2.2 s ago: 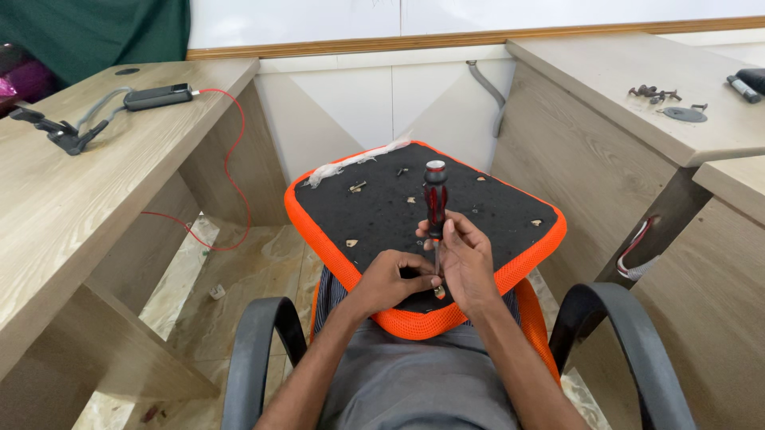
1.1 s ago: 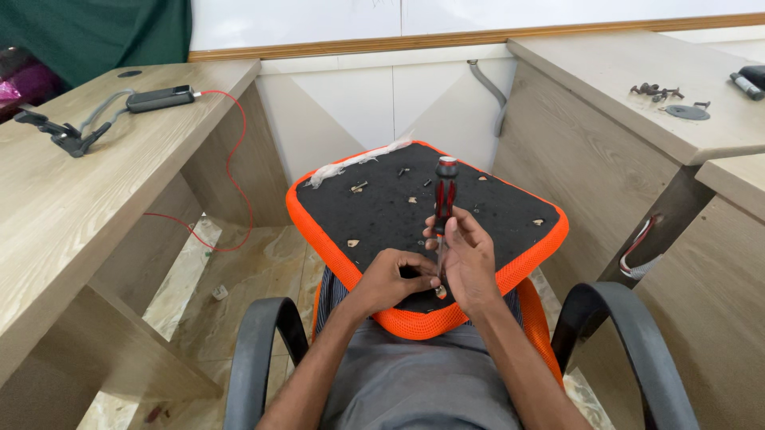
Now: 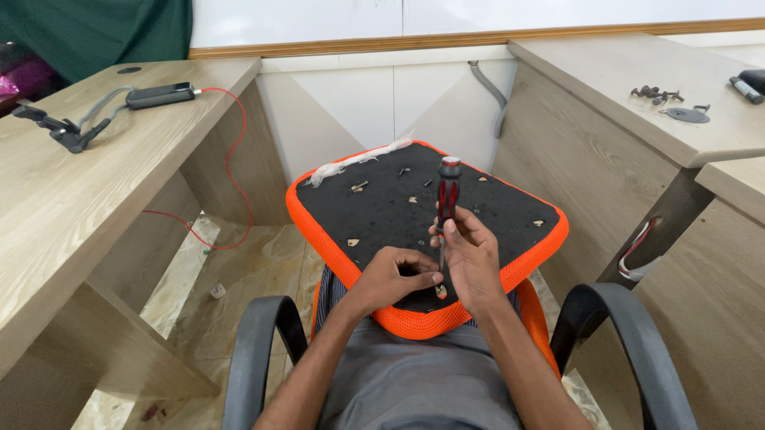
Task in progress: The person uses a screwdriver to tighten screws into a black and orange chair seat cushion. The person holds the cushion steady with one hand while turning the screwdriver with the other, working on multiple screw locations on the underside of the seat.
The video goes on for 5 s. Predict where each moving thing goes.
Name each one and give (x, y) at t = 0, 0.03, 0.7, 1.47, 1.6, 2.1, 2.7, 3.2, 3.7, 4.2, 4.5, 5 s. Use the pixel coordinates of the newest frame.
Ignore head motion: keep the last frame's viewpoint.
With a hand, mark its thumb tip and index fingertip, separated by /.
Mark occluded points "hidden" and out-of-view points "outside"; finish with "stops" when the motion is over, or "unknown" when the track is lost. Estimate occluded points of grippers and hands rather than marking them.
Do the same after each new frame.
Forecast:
left hand: (436, 279)/(439, 273) (436, 279)/(439, 273) (437, 279)/(439, 270) (436, 278)/(440, 272) (436, 278)/(440, 271) (436, 278)/(439, 273) (437, 279)/(439, 273) (436, 279)/(440, 276) (441, 300)/(432, 285) (442, 299)/(442, 282) (439, 297)/(435, 288) (440, 298)/(436, 287)

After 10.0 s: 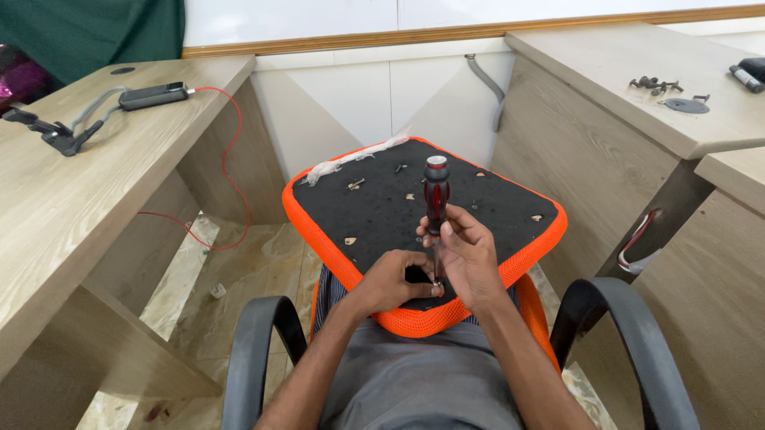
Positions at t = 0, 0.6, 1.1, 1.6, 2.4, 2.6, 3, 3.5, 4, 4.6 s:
red and black screwdriver: (436, 211) (446, 207) (453, 207) (444, 207) stops

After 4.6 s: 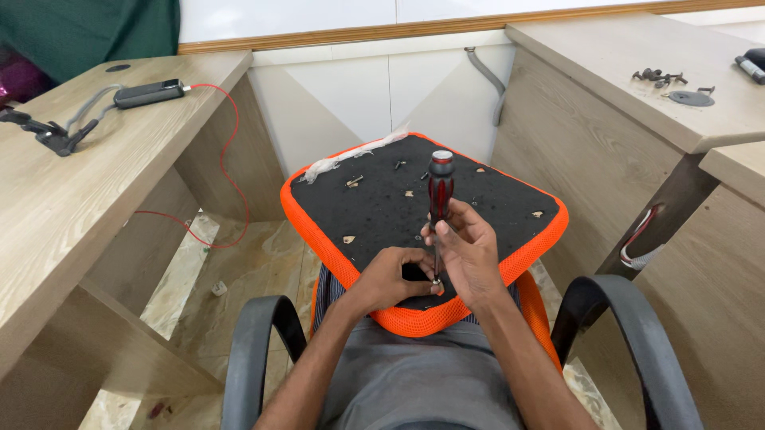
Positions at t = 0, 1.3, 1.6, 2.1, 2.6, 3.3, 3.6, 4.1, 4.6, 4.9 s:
right hand: (441, 223)/(438, 202) (436, 224)/(433, 200) (450, 216)/(436, 201) (456, 213)/(436, 200) (442, 217)/(430, 201) (452, 215)/(431, 200) stops

